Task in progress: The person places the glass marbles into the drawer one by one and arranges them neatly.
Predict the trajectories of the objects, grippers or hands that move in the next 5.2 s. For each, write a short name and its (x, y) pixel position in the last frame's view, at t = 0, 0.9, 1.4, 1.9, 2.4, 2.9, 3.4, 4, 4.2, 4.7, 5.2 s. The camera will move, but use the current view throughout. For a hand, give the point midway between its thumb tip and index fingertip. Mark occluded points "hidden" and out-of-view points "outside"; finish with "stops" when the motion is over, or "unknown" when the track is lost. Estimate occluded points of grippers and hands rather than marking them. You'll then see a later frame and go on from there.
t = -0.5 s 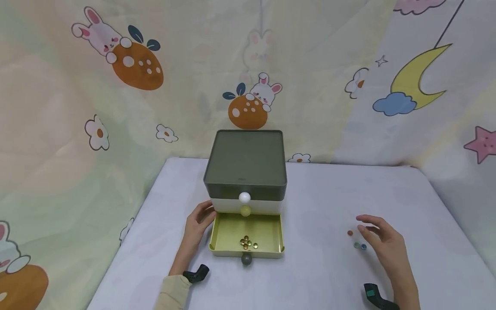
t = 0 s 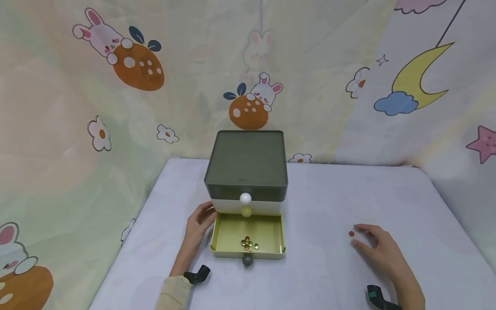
amber glass marble: (351, 233) (348, 237) (348, 234) (330, 226) (281, 237) (259, 237) hidden hidden hidden hidden (252, 241)
right hand: (357, 235) (351, 240) (351, 235) (331, 227) (282, 239) (260, 242) (261, 243) (266, 244) stops

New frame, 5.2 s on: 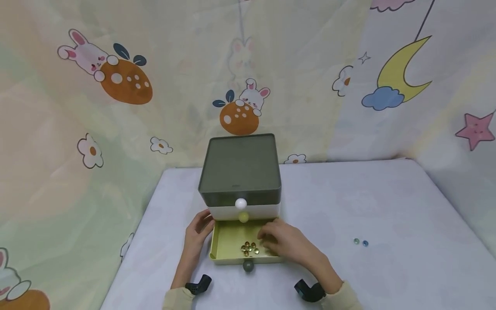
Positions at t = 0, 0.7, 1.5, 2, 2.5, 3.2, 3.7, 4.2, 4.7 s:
blue glass marble: (365, 243) (365, 243) (365, 243) (365, 243) (365, 243) (363, 240) (353, 227) (322, 226) (290, 235)
right hand: (263, 244) (292, 240) (345, 222) (357, 228) (359, 242) (362, 242) (355, 228) (325, 227) (291, 237)

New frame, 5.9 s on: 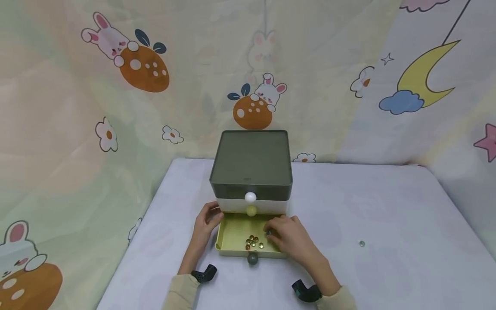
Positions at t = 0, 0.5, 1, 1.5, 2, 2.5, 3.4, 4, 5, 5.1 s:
blue glass marble: (268, 232) (269, 235) (269, 236) (269, 237) (261, 241) stops
pale green glass marble: (362, 244) (362, 244) (362, 244) (362, 244) (362, 244) (362, 244) (362, 244) (362, 244) (348, 238) (342, 236)
right hand: (268, 236) (270, 241) (271, 245) (270, 243) (276, 241) (298, 239) (362, 236) (365, 248) (349, 241) (342, 239)

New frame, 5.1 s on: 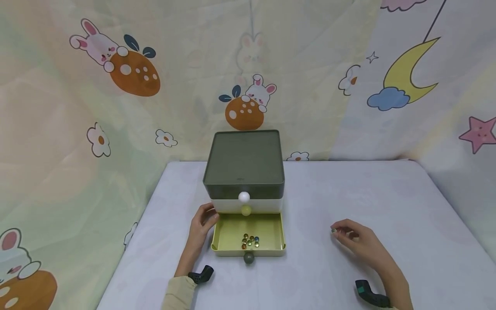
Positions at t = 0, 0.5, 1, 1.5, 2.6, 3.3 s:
pale green glass marble: (334, 231) (299, 229) (272, 228) hidden (259, 243) (259, 243)
left hand: (219, 210) (218, 209) (218, 209) (218, 209) (212, 196) (209, 171)
right hand: (335, 234) (300, 232) (272, 232) (275, 234) (281, 244) (252, 266)

